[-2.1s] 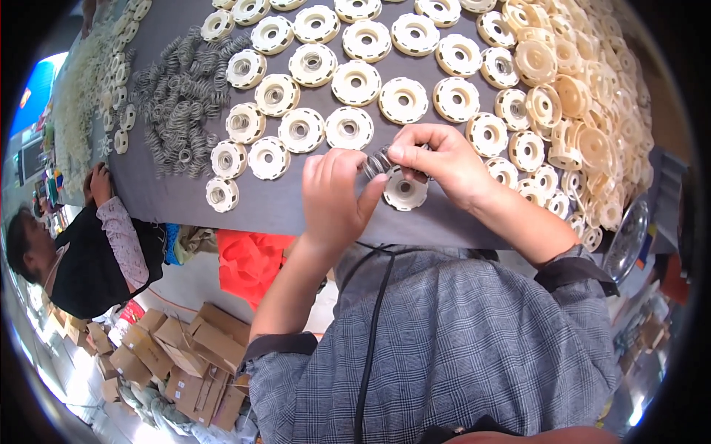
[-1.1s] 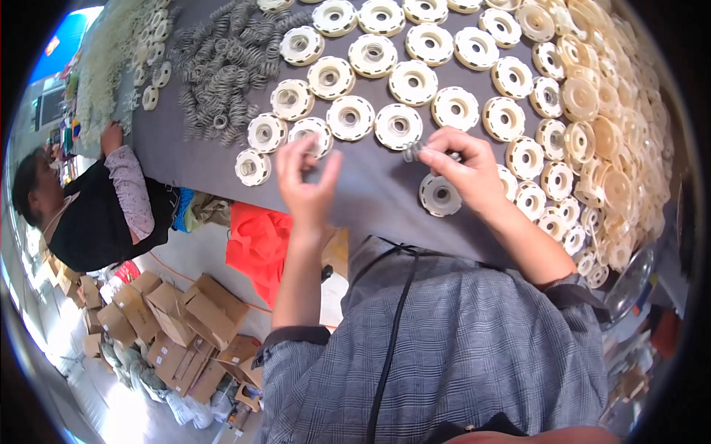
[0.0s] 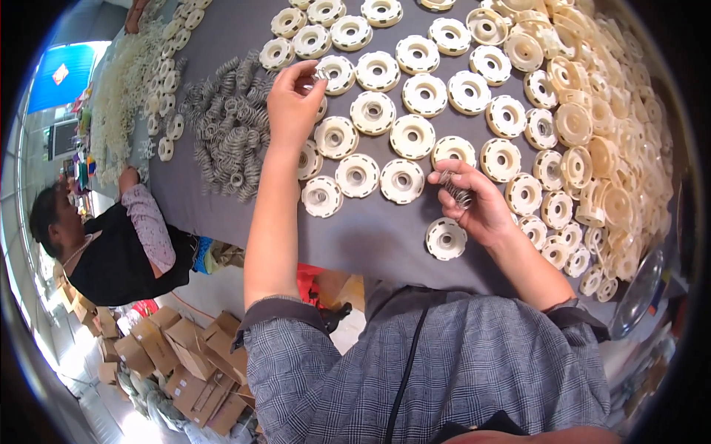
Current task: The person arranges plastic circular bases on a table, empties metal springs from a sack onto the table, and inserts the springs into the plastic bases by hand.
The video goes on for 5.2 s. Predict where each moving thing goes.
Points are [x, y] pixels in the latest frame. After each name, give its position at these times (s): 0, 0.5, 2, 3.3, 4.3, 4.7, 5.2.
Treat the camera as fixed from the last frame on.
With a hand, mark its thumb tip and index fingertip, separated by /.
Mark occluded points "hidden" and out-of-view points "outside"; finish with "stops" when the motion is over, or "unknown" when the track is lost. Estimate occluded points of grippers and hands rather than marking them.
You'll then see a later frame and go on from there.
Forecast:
bunch of metal springs: [454, 189] [453, 171] [487, 127] [442, 134] [456, 106] [437, 129] [478, 163]
left hand: [323, 83]/[318, 63] [329, 80]/[319, 70] [272, 56]/[268, 46] [429, 128]/[421, 149] [410, 113]/[402, 174] [412, 119]/[403, 160] [366, 150]/[382, 178]
right hand: [456, 178]/[439, 165] [458, 156]/[437, 145] [481, 118]/[471, 110] [440, 117]/[439, 114] [447, 82]/[461, 76] [433, 120]/[423, 113] [478, 152]/[470, 137]

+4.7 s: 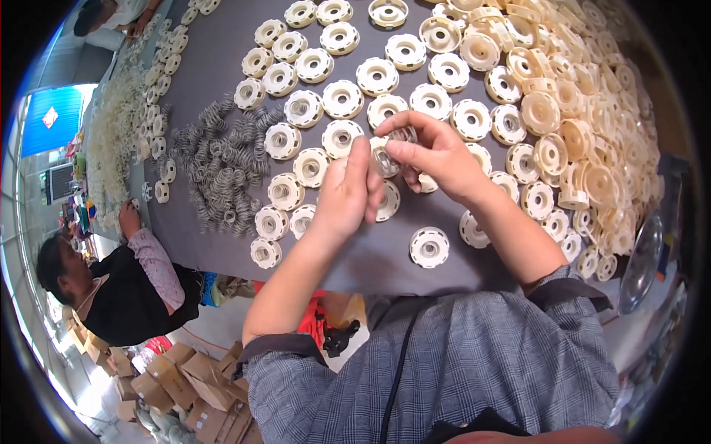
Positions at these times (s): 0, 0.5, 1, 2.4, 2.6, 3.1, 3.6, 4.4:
bunch of metal springs: [394, 150] [435, 176] [407, 174] [452, 175] [456, 170] [443, 134] [454, 139] [442, 181]
metal coil spring: hidden [342, 205] hidden [258, 94] [247, 70] hidden hidden hidden
metal coil spring: hidden hidden hidden hidden hidden hidden [381, 169] [267, 77]
left hand: [370, 144]/[368, 183] [330, 182]/[350, 203] [353, 171]/[363, 209] [270, 99]/[259, 88] [253, 76]/[241, 68] [304, 81]/[295, 61] [396, 181]/[378, 168] [268, 77]/[266, 75]
right hand: [387, 143]/[380, 137] [435, 164]/[423, 153] [388, 194]/[378, 179] [439, 186]/[436, 171] [448, 181]/[444, 166] [437, 136]/[428, 127] [444, 128]/[437, 133] [437, 163]/[429, 166]

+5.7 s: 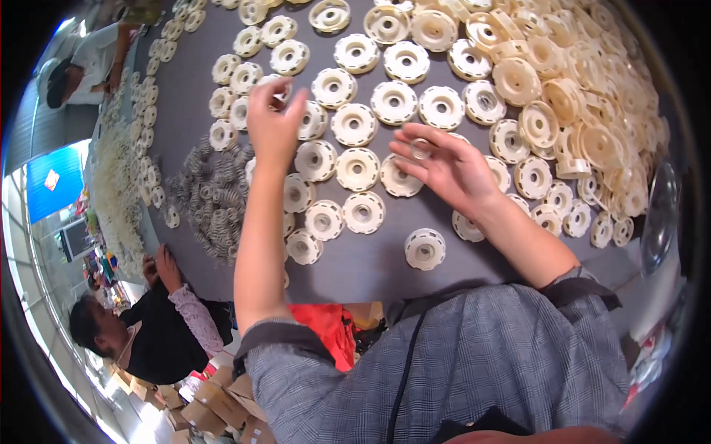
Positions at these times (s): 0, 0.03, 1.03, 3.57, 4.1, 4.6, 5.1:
bunch of metal springs: hidden hidden hidden [432, 241] [456, 222] [447, 225] [435, 237]
left hand: [297, 102]/[284, 87] [326, 115]/[314, 93] [247, 84]/[239, 77] [420, 254]/[414, 239] [401, 195]/[396, 179] [439, 241]/[434, 220] [439, 251]/[435, 230]
right hand: [427, 135]/[399, 130] [429, 131]/[399, 128] [449, 217]/[437, 209] [430, 240]/[416, 232] [458, 214]/[442, 207] [449, 225]/[436, 209] [441, 230]/[439, 227]

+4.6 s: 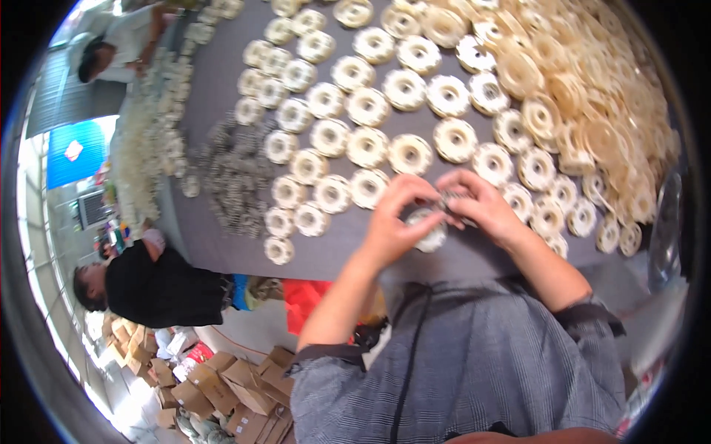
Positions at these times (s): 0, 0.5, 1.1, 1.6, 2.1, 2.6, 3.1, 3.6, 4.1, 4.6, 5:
bunch of metal springs: [447, 203] [434, 213] [436, 224] [419, 221] [429, 215] [456, 190] [447, 199] [473, 176] [459, 181] [450, 186] [439, 187]
metal coil spring: hidden hidden hidden hidden hidden hidden [440, 233] [390, 180] [359, 147] [363, 148] [366, 148]
left hand: [438, 219]/[434, 196] [438, 228]/[434, 206] [439, 233]/[426, 239] [427, 226]/[409, 225] [415, 223]/[419, 252] [422, 232]/[420, 266] [421, 214]/[442, 236] [378, 179]/[381, 173] [357, 147]/[354, 140] [394, 164]/[390, 144] [420, 183]/[416, 182]
right hand: [449, 203]/[438, 188] [440, 206]/[439, 205] [430, 219]/[435, 226] [416, 202]/[416, 207] [429, 189]/[434, 194] [457, 160]/[449, 167] [446, 171]/[444, 174] [480, 149]/[469, 156] [455, 161]/[451, 169] [445, 162]/[437, 173] [436, 172]/[430, 180]

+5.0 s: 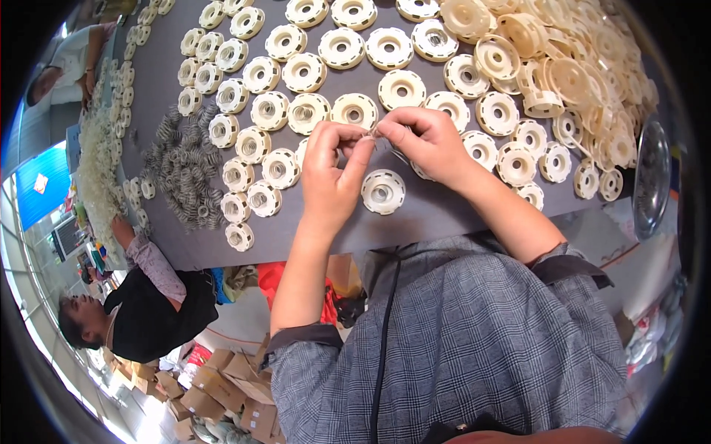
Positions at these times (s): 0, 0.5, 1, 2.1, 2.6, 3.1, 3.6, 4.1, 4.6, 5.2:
bunch of metal springs: [389, 142] [414, 126] [408, 118] [385, 139] [389, 123] [394, 108] hidden hidden hidden hidden
bunch of metal springs: hidden hidden hidden hidden hidden hidden hidden hidden [642, 177] [593, 158]
metal coil spring: hidden hidden hidden hidden [336, 120] [245, 80] hidden hidden hidden hidden
left hand: [366, 139]/[363, 140] [298, 73]/[290, 64] [304, 79]/[300, 65] [373, 131]/[373, 121] [317, 120]/[310, 111] [249, 72]/[246, 68] [341, 95]/[334, 75] [278, 51]/[270, 41] [245, 90]/[242, 87] [271, 116]/[268, 112]
right hand: [382, 125]/[379, 136] [405, 104]/[401, 117] [401, 91]/[393, 105] [382, 114]/[364, 118] [389, 122]/[379, 126] [400, 101]/[378, 100] [393, 103]/[379, 91] [583, 112]/[574, 97] [636, 177]/[643, 172] [651, 174]/[644, 164]

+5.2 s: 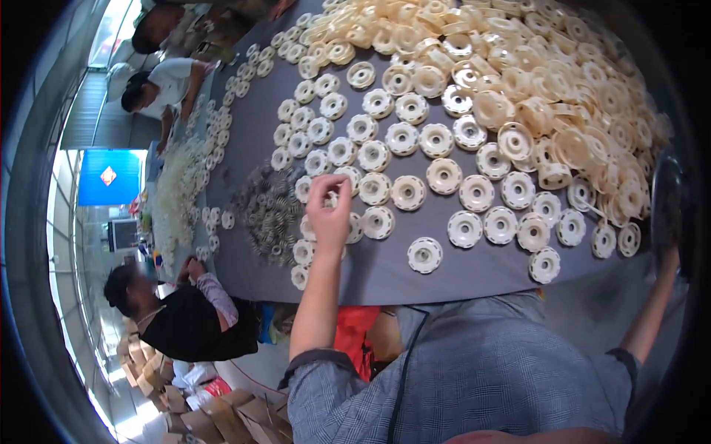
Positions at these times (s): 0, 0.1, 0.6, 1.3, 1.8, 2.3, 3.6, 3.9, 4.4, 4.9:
bunch of metal springs: [600, 210] [583, 209] [446, 204] [458, 188] [480, 189] [451, 192] [430, 162] [435, 157] [447, 174] [444, 168]
metal coil spring: hidden hidden hidden [436, 207] [368, 149] [318, 113] hidden hidden hidden hidden
metal coil spring: hidden hidden hidden hidden hidden hidden [398, 167] [383, 162] [324, 113] [309, 92]
left hand: [342, 188]/[340, 185] [360, 188]/[358, 184] [440, 219]/[438, 192] [403, 227]/[402, 220] [432, 201]/[428, 199] [312, 110]/[311, 110] [390, 162]/[397, 162] [369, 160]/[384, 158] [325, 115]/[323, 113] [317, 90]/[309, 88]
right hand: [674, 210]/[668, 203] [678, 213]/[673, 203] [466, 197]/[448, 196] [464, 168]/[448, 173] [488, 170]/[472, 171] [458, 176]/[444, 178] [418, 165]/[421, 149] [429, 141]/[419, 142] [443, 153]/[436, 161] [443, 150]/[436, 160]

